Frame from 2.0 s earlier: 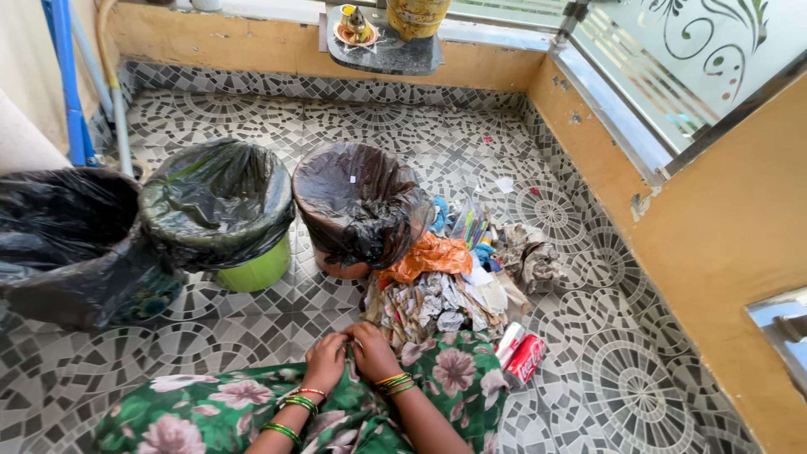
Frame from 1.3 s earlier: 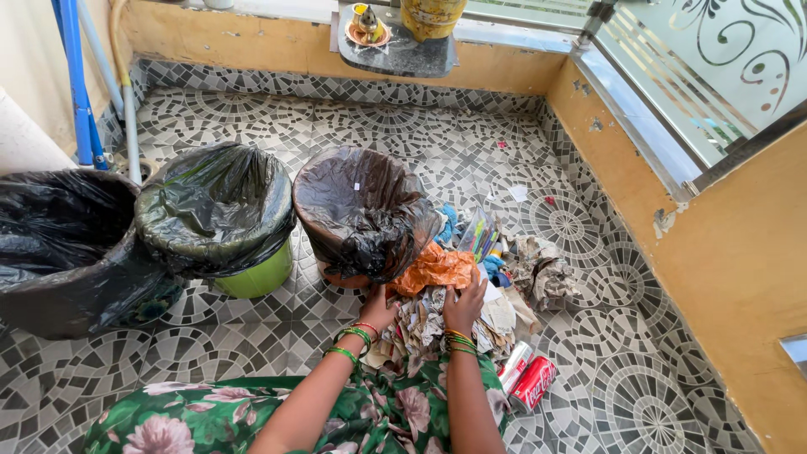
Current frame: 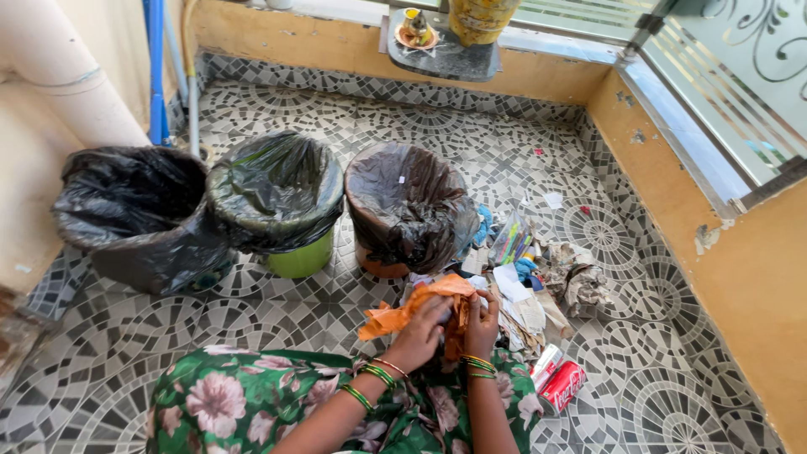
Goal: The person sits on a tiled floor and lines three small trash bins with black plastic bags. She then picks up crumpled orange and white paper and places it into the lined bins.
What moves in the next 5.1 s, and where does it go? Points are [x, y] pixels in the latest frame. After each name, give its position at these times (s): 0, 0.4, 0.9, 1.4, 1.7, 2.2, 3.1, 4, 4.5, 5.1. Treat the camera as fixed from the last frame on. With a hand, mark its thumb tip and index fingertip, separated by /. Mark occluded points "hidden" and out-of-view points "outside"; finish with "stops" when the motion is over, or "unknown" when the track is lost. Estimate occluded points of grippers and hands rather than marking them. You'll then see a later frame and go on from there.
crumpled orange paper: [426, 309] [374, 305] [354, 274] [362, 319] [340, 302] [322, 292] [330, 340] [328, 329] [332, 326] [338, 325]
white paper scrap: hidden [339, 292] [326, 296] [313, 300] stops
left hand: [438, 329]/[450, 299] [338, 314]/[343, 286] [315, 306]/[321, 299] [336, 331]/[344, 298] [340, 316]/[338, 297] [338, 318]/[325, 301] [342, 329]/[346, 321] [332, 320]/[331, 310] [333, 325]/[331, 307] [345, 324]/[341, 310]
right hand: [475, 298]/[477, 293] [421, 305]/[409, 302] [392, 296]/[375, 293] [376, 308]/[359, 306] [373, 312]/[363, 298] [345, 334]/[349, 316] [351, 331]/[351, 318] [344, 345]/[340, 325] [341, 344]/[323, 326] [363, 335]/[353, 326]

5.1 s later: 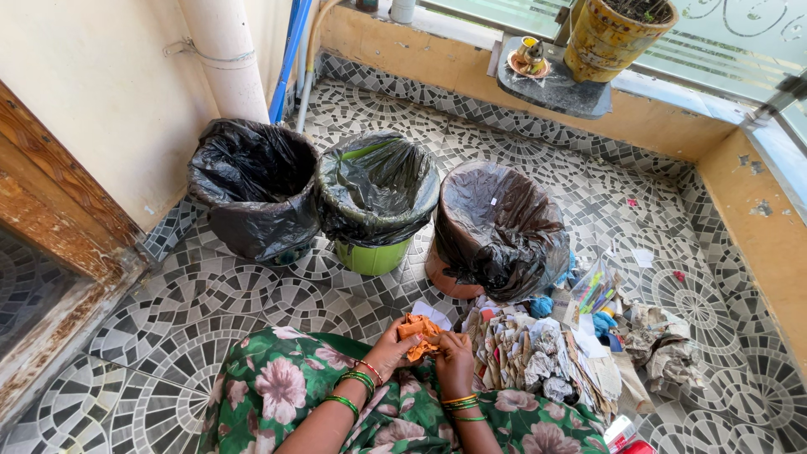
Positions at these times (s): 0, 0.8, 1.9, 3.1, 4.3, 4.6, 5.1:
crumpled orange paper: [420, 335] [422, 343] [475, 303] [474, 215] [480, 219] [487, 216] [490, 215]
left hand: [420, 334]/[414, 319] [407, 341]/[422, 329] [457, 315]/[461, 283] [485, 255]/[492, 247] [495, 260]/[489, 249] [492, 255]/[492, 245] [484, 258]/[488, 236]
right hand: [439, 351]/[431, 339] [437, 362]/[436, 333] [490, 321]/[489, 308] [479, 238]/[489, 207] [474, 241]/[468, 226] [473, 235]/[463, 221] [482, 223]/[480, 226]

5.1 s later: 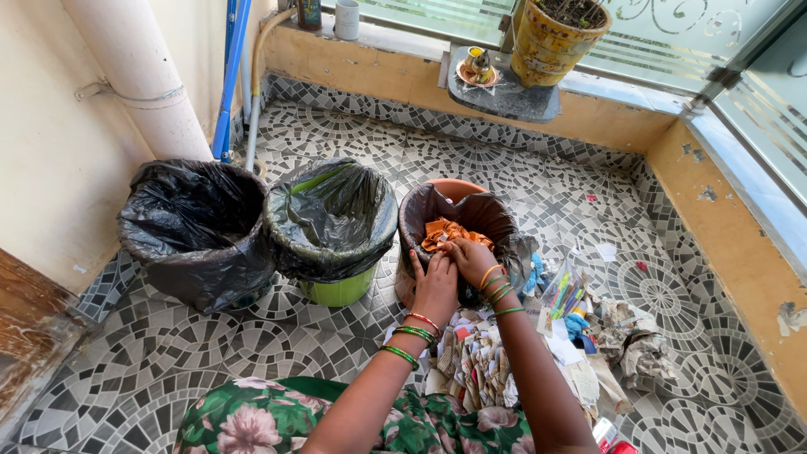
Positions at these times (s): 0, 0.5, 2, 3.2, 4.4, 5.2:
crumpled orange paper: [454, 236] [462, 267] stops
black plastic bin liner: [462, 242] [462, 246] [460, 251] [461, 251] [460, 261] [451, 259]
left hand: [453, 281]/[454, 258] [432, 316]/[442, 287] [420, 303]/[418, 296] [428, 294]/[423, 293] [408, 285]/[404, 282] [434, 264]/[402, 250]
right hand: [448, 245]/[446, 247] [473, 308]/[470, 297] [468, 293]/[470, 277] [466, 310]/[469, 300] [480, 329]/[472, 327] [455, 285]/[452, 273]

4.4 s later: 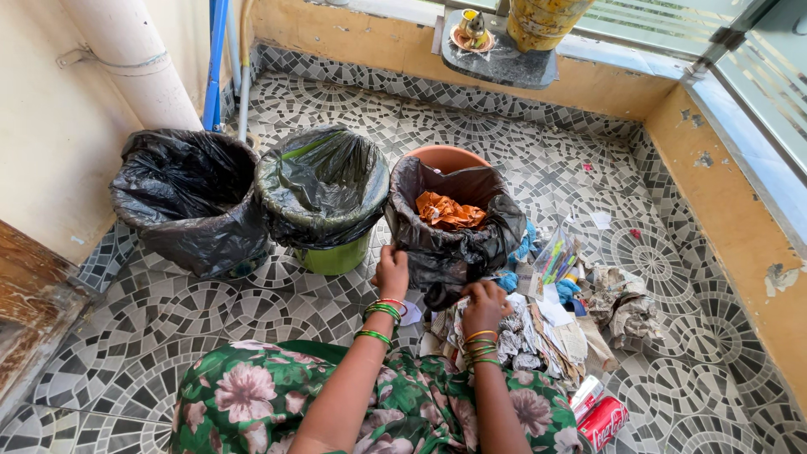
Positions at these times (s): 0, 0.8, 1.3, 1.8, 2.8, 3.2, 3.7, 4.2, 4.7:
orange plastic bin: [445, 213] [452, 212] [451, 223] [430, 224] stops
black plastic bin liner: [453, 228] [443, 225] [435, 219] [438, 222] [436, 208] [431, 209] [428, 212] [423, 210] [446, 204]
left hand: [402, 252]/[398, 249] [427, 231]/[395, 218] [398, 209]/[385, 199] [382, 192]/[381, 174] [432, 244]/[424, 240] [426, 229]/[388, 214] [384, 258]/[383, 244] [364, 233]/[357, 236] [381, 243]/[398, 226]
right hand: [472, 295]/[464, 293] [446, 250]/[443, 238] [412, 241]/[414, 232] [501, 205]/[488, 199] [495, 215]/[509, 209] [459, 258]/[458, 266] [480, 220]/[487, 220] [456, 227]/[476, 207] [542, 197]/[534, 195]

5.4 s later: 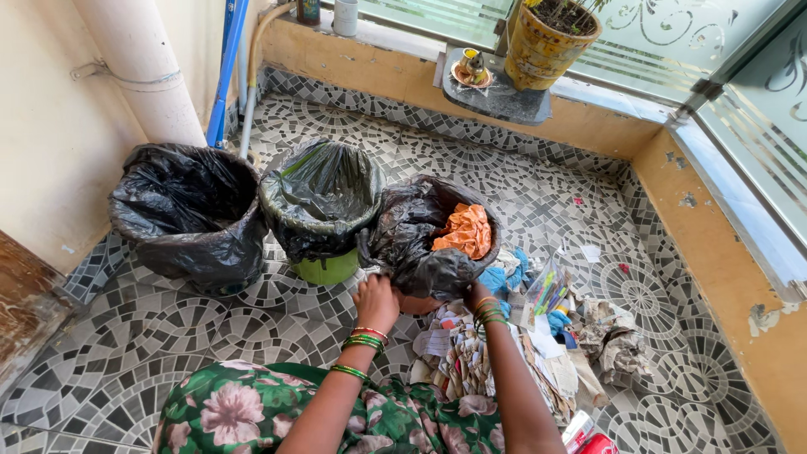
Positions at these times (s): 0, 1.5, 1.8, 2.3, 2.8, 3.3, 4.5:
crumpled orange paper: [465, 231] [448, 219] [443, 224] [437, 233] [451, 235] [458, 229] [434, 261]
black plastic bin liner: [429, 237] [432, 235] [430, 236] [429, 235] [429, 233] [426, 227] [444, 245]
left hand: [392, 296]/[386, 285] [389, 268]/[392, 272] [387, 256]/[387, 252] [394, 223]/[379, 195] [394, 210]/[370, 195] [409, 250]/[378, 229] [400, 246]/[404, 233]
right hand: [458, 288]/[463, 283] [452, 234]/[461, 221] [448, 242]/[454, 229] [453, 252]/[441, 246] [457, 258]/[457, 245] [453, 241]/[468, 233] [447, 245]/[438, 217]

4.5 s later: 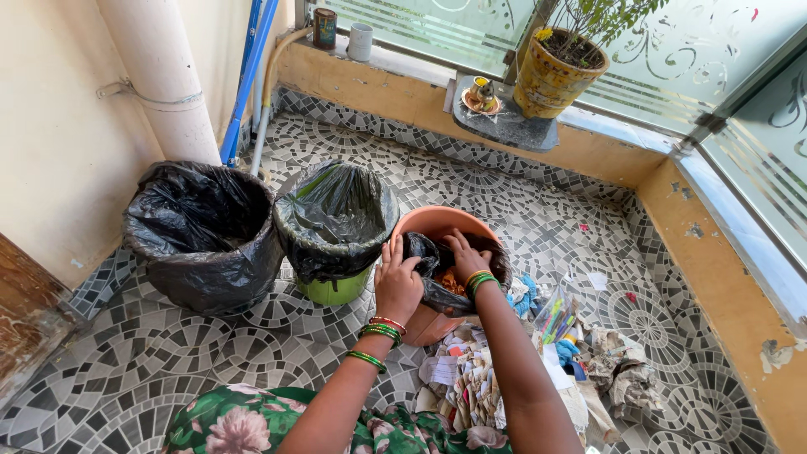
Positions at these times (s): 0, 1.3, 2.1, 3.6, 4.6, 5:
orange plastic bin: [441, 272] [437, 284] [437, 290] [438, 279] [450, 269] [450, 269]
black plastic bin liner: [454, 270] [442, 275] [441, 282] [442, 264] [457, 251] [457, 251]
green bin with black liner: [334, 231] [334, 231] [334, 231] [334, 231] [350, 213] [350, 216]
left hand: [410, 270]/[415, 257] [378, 270]/[379, 258] [388, 233]/[388, 231] [406, 294]/[400, 285] [419, 235]/[408, 235] [405, 249]/[397, 240]
right hand: [455, 269]/[447, 241] [465, 246]/[469, 221] [469, 240]/[478, 229] [481, 314]/[474, 313] [458, 355]/[452, 350] [462, 356]/[455, 349]

